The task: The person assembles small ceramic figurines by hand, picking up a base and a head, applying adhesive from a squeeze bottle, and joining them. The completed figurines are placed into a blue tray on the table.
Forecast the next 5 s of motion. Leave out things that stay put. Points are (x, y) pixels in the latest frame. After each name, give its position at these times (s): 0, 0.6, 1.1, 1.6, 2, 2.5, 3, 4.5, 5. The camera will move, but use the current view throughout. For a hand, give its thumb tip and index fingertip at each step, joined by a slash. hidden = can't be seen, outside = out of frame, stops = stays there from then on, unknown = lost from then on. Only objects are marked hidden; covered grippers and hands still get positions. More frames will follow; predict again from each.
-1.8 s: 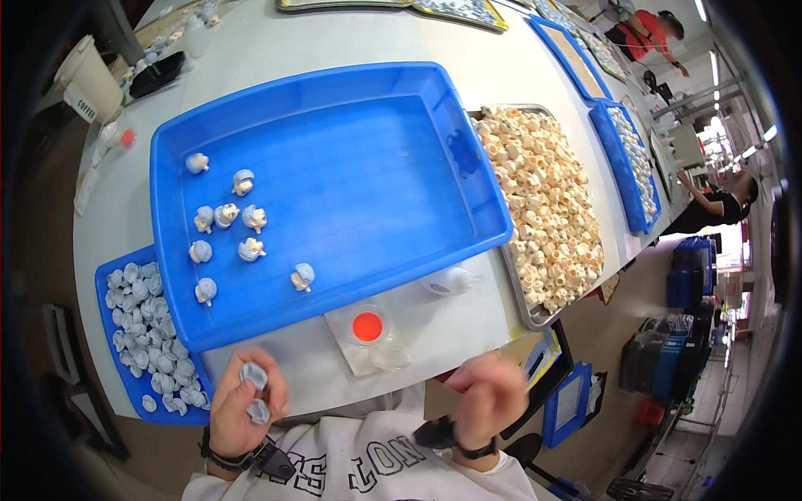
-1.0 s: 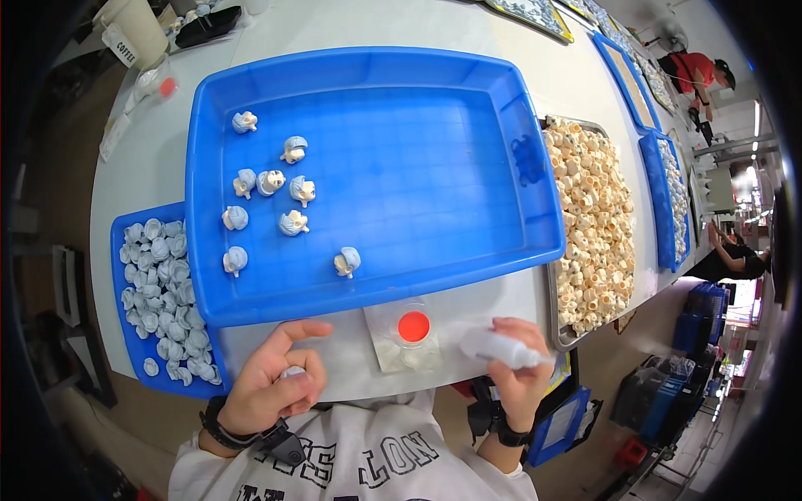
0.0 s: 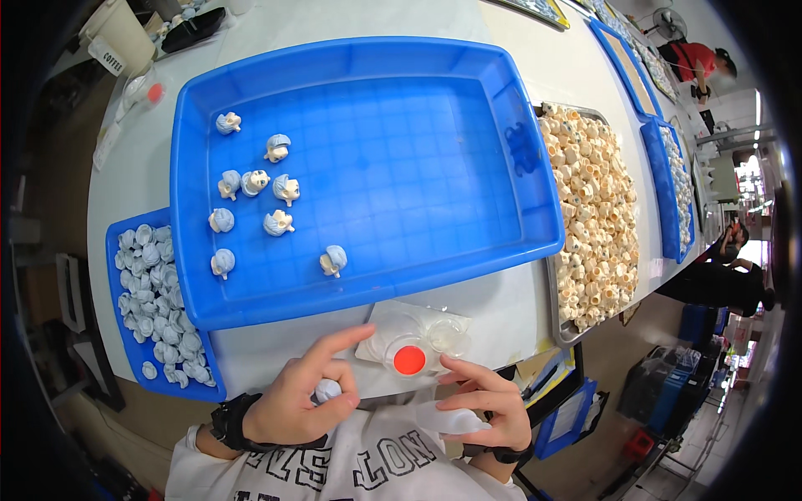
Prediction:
translucent white squeeze bottle: (449, 420) (425, 398) (428, 378) (436, 390) (432, 373) (456, 378) (453, 389) (473, 376) (495, 362)
small red cap: (409, 361) (403, 365) (412, 345) (404, 341) (397, 351) (393, 362) (411, 353) (453, 329) (483, 316)
clear plastic cup on a flat base: (414, 341) (398, 340) (403, 319) (401, 314) (392, 321) (386, 327) (397, 322) (429, 306) (455, 297)
handful of light blue figurine hair pieces: (327, 391) (334, 402) (307, 356) (346, 380) (348, 399) (346, 398) (372, 399) (407, 396) (435, 386)
large blue plastic tray: (363, 175) (363, 175) (358, 152) (348, 144) stops
left hand: (352, 397)/(368, 336) (364, 415)/(370, 353) (327, 355)/(330, 285) (370, 388)/(368, 306) (372, 408)/(371, 326) (382, 414)/(369, 327) (395, 417)/(379, 324) (431, 410)/(415, 312) (457, 394)/(443, 302)
right hand: (448, 434)/(440, 406) (432, 414)/(425, 381) (434, 395)/(427, 365) (438, 409)/(432, 377) (442, 397)/(426, 362) (468, 403)/(448, 375) (472, 406)/(445, 377) (498, 388)/(470, 359) (526, 370)/(496, 344)

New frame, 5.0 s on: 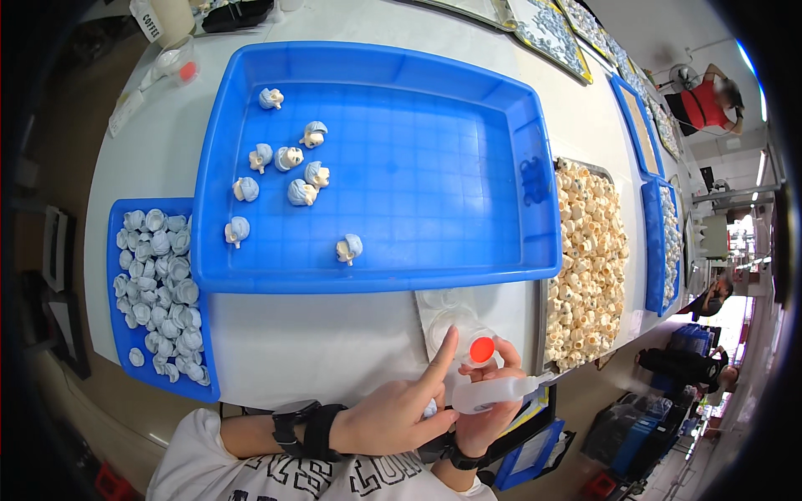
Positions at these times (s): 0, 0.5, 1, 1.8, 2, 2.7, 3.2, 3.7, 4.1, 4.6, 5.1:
translucent white squeeze bottle: (493, 392) (485, 393) (495, 390) (517, 390) stops
handful of light blue figurine hair pieces: (429, 408) (423, 404) (368, 414) (324, 422) (325, 427) (321, 419) stops
left hand: (447, 418)/(444, 333) (443, 415)/(442, 331) (392, 425)/(416, 365) (366, 440)/(388, 402) (366, 442)/(389, 406) (357, 430)/(375, 403) stops
right hand: (516, 401)/(488, 375) (505, 405)/(481, 375) (515, 402)/(489, 374) (496, 398)/(524, 371) (495, 407)/(528, 376) (512, 411)/(538, 380) (525, 404)/(537, 377) (521, 400)/(534, 375) stops

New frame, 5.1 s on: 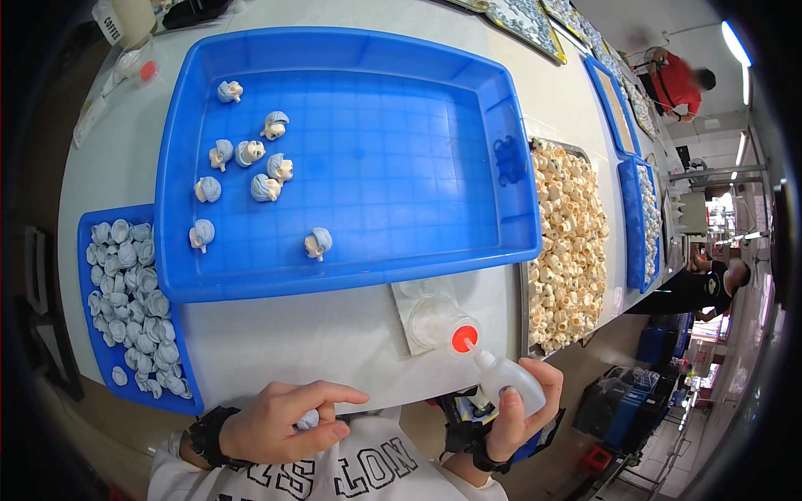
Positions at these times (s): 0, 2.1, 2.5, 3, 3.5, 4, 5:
left hand: (345, 431)/(360, 399) (332, 429)/(351, 410) (330, 428)/(348, 411) (333, 429)/(351, 409) (335, 431)/(353, 407) (423, 412)/(425, 364) (445, 361)/(446, 325)
right hand: (506, 394)/(526, 364) (503, 396)/(525, 365) (506, 396)/(525, 365) (509, 396)/(528, 367) (500, 399)/(517, 369) (518, 405)/(532, 368) (508, 393)/(519, 360)

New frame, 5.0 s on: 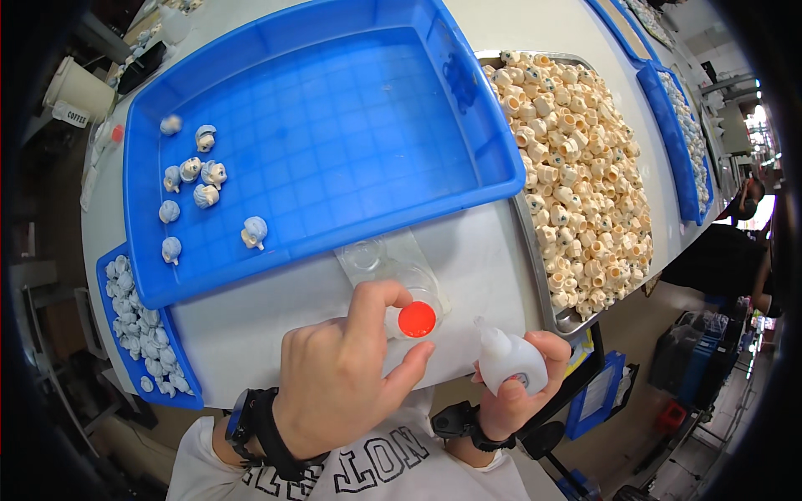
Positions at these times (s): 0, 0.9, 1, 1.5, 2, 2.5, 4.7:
small red cap: (416, 319) (411, 331) (409, 337) (399, 348) (398, 350) (396, 348) (383, 350)
left hand: (416, 346)/(395, 303) (412, 350)/(393, 312) (409, 353)/(392, 318) (401, 363)/(383, 331) (400, 366)/(382, 334) (399, 363)/(380, 333) (387, 365)/(365, 335)
right hand: (508, 385)/(537, 336) (505, 380)/(523, 337) (502, 380)/(524, 336) (491, 383)/(532, 337) (484, 378)/(524, 339) (488, 376)/(530, 335) (477, 372)/(523, 332)

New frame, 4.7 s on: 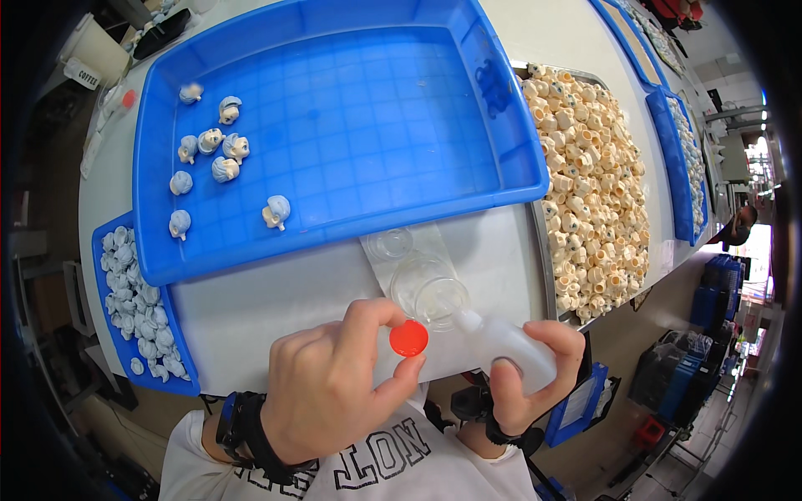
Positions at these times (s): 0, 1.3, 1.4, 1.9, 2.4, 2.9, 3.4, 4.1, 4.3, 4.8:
translucent white squeeze bottle: (510, 351) (550, 360) (547, 359) (545, 355) (544, 353) (546, 359) (543, 362) (528, 330) (528, 330) (518, 353)
small red cap: (409, 338) (437, 314) (439, 310) stops
handful of light blue figurine hair pieces: hidden hidden hidden hidden hidden hidden (369, 345) (374, 330) (367, 336) (312, 373)
left hand: (407, 355)/(393, 322) (432, 333)/(422, 298) (431, 329)/(422, 292) (433, 330)/(424, 292) (433, 330)/(425, 289) (438, 335)/(427, 291) (394, 318)/(399, 308) (401, 312)/(400, 300) (400, 319)/(397, 306) (358, 373)/(349, 347)
right hand: (494, 364)/(538, 327) (568, 379)/(575, 334) (565, 378)/(573, 333) (562, 375)/(571, 329) (558, 377)/(568, 329) (561, 383)/(573, 335) (558, 382)/(572, 338) (545, 342)/(543, 302) (546, 340)/(545, 302) (526, 367)/(545, 316)

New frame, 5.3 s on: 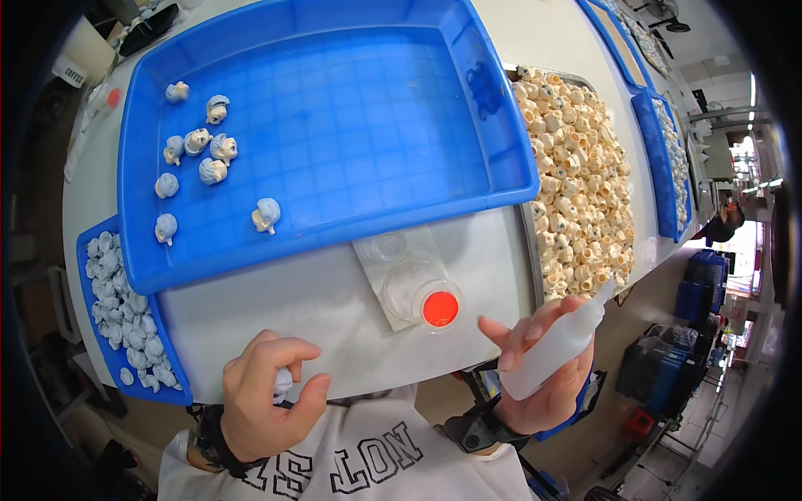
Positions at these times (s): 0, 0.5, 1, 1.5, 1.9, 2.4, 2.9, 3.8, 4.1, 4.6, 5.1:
translucent white squeeze bottle: (553, 349) (541, 338) (543, 338) (542, 345) (542, 342) (541, 344) (549, 320) (487, 262) stops
handful of light blue figurine hair pieces: (282, 382) (274, 387) (279, 390) (350, 394) (353, 394) (349, 395) (322, 385) (258, 416) (271, 409) (265, 406) (242, 397)
left hand: (319, 380)/(310, 353) (310, 387)/(299, 356) (320, 389)/(307, 358) (394, 397)/(407, 320) (399, 399)/(410, 316) (397, 399)/(411, 317) (359, 403)/(364, 325) (246, 406)/(290, 382) (259, 420)/(290, 361) (253, 417)/(287, 378) (221, 404)/(269, 375)
right hand: (571, 367)/(568, 288) (560, 352)/(556, 276) (557, 357)/(558, 279) (559, 360)/(559, 290) (556, 357)/(555, 288) (555, 362)/(556, 288) (552, 334)/(570, 284) (511, 481)/(513, 478) unknown

